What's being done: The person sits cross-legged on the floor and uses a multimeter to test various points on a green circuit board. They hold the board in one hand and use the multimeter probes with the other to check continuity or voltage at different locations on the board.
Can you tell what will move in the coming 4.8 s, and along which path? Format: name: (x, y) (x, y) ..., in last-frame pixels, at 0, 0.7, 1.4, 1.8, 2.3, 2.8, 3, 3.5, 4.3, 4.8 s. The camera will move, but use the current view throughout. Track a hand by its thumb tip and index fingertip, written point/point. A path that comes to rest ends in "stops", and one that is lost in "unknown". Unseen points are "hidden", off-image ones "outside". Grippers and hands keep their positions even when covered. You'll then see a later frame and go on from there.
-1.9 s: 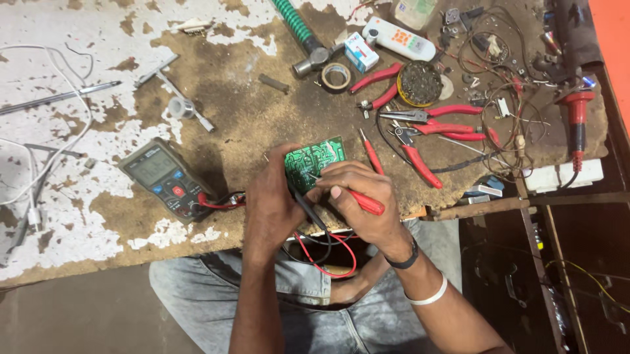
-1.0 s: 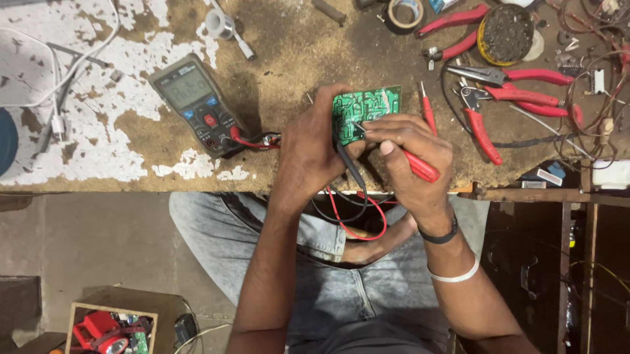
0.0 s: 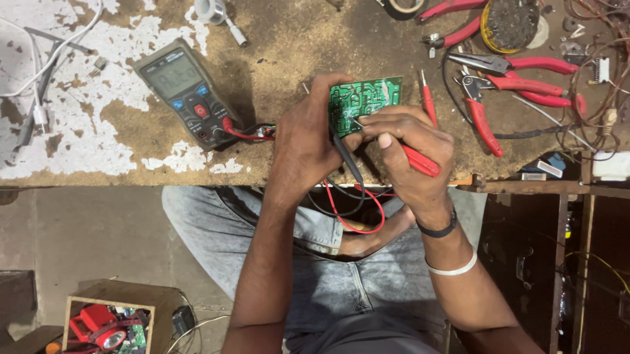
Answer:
green circuit board: (363, 103) (360, 94) (353, 111) (354, 112) (361, 107) (367, 104) (371, 105) (374, 103) (371, 106) (373, 109)
red-handled screwdriver: (405, 150) (404, 137) (405, 149) (405, 148) (404, 135) (413, 146) (416, 148) (420, 150) (409, 151) (415, 156)
left hand: (363, 136)/(342, 78) (365, 127)/(346, 67) (366, 134)/(339, 85) (365, 134)/(339, 88) (361, 135)/(338, 80) (371, 137)/(346, 78) (372, 140)/(345, 83) stops
right hand: (377, 134)/(369, 129) (389, 121)/(376, 114) (378, 135)/(363, 126) (379, 138)/(364, 129) (379, 123)/(368, 114) (391, 132)/(380, 123) (391, 137)/(384, 128) (392, 136)/(386, 131) (385, 141)/(382, 133) (388, 142)/(384, 136)

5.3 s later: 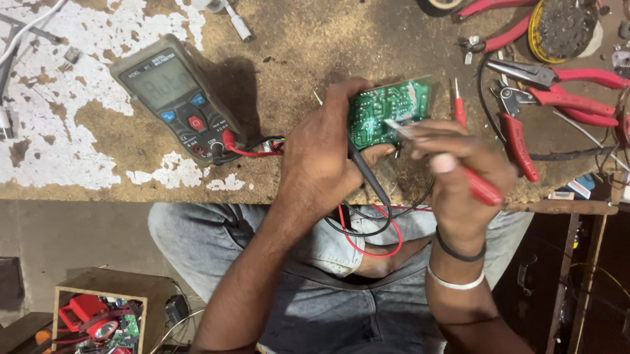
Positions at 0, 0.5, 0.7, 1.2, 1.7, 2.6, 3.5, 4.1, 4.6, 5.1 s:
green circuit board: (389, 113) (379, 101) (384, 109) (388, 106) (386, 107) (348, 78) (393, 96) (390, 109) (364, 76) (388, 113)
red-handled screwdriver: (453, 167) (468, 149) (479, 137) (462, 141) (460, 144) (462, 145) (465, 147) (454, 160) (461, 151) (440, 162)
black multimeter probe: (357, 159) (354, 155) (346, 158) (335, 158) (343, 158) (320, 161) (354, 158) (326, 169) (336, 150) (358, 167)
left hand: (393, 151)/(362, 81) (391, 142)/(346, 62) (379, 121)/(357, 82) (370, 133)/(346, 70) (359, 130)/(348, 61) (335, 104)/(325, 78) (367, 121)/(362, 94) (353, 113)/(332, 59) (371, 128)/(316, 59) (385, 155)/(356, 73)
right hand: (445, 166)/(426, 143) (484, 156)/(459, 121) (478, 149)/(481, 102) (443, 141)/(444, 102) (442, 140)/(439, 102) (461, 143)/(458, 96) (471, 151)/(458, 101) (432, 141)/(444, 100) (498, 165)/(464, 97) (429, 164)/(421, 137)

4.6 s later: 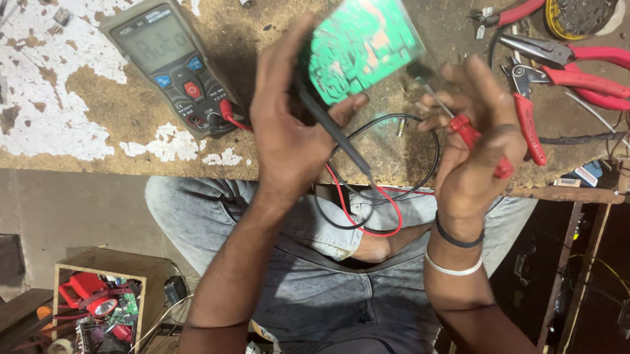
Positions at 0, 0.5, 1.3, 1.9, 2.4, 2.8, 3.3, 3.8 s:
green circuit board: (362, 47) (387, 89) (387, 90) (389, 90) (388, 90) (387, 90) stops
red-handled screwdriver: (464, 128) (440, 140) (429, 151) (431, 151) (428, 149) (427, 149) (429, 149) (426, 145)
black multimeter probe: (332, 128) (355, 146) stops
left hand: (369, 105)/(311, 27) (384, 135)/(354, 44) (382, 134)/(362, 54) (380, 134)/(366, 54) (381, 135)/(366, 55) (379, 133)/(365, 52) stops
right hand: (501, 141)/(468, 71) (429, 141)/(421, 114) (404, 140)/(397, 132) (404, 137)/(395, 133) (401, 136)/(394, 135) (402, 136)/(394, 133) (402, 134)/(393, 130) (398, 129)/(392, 122)

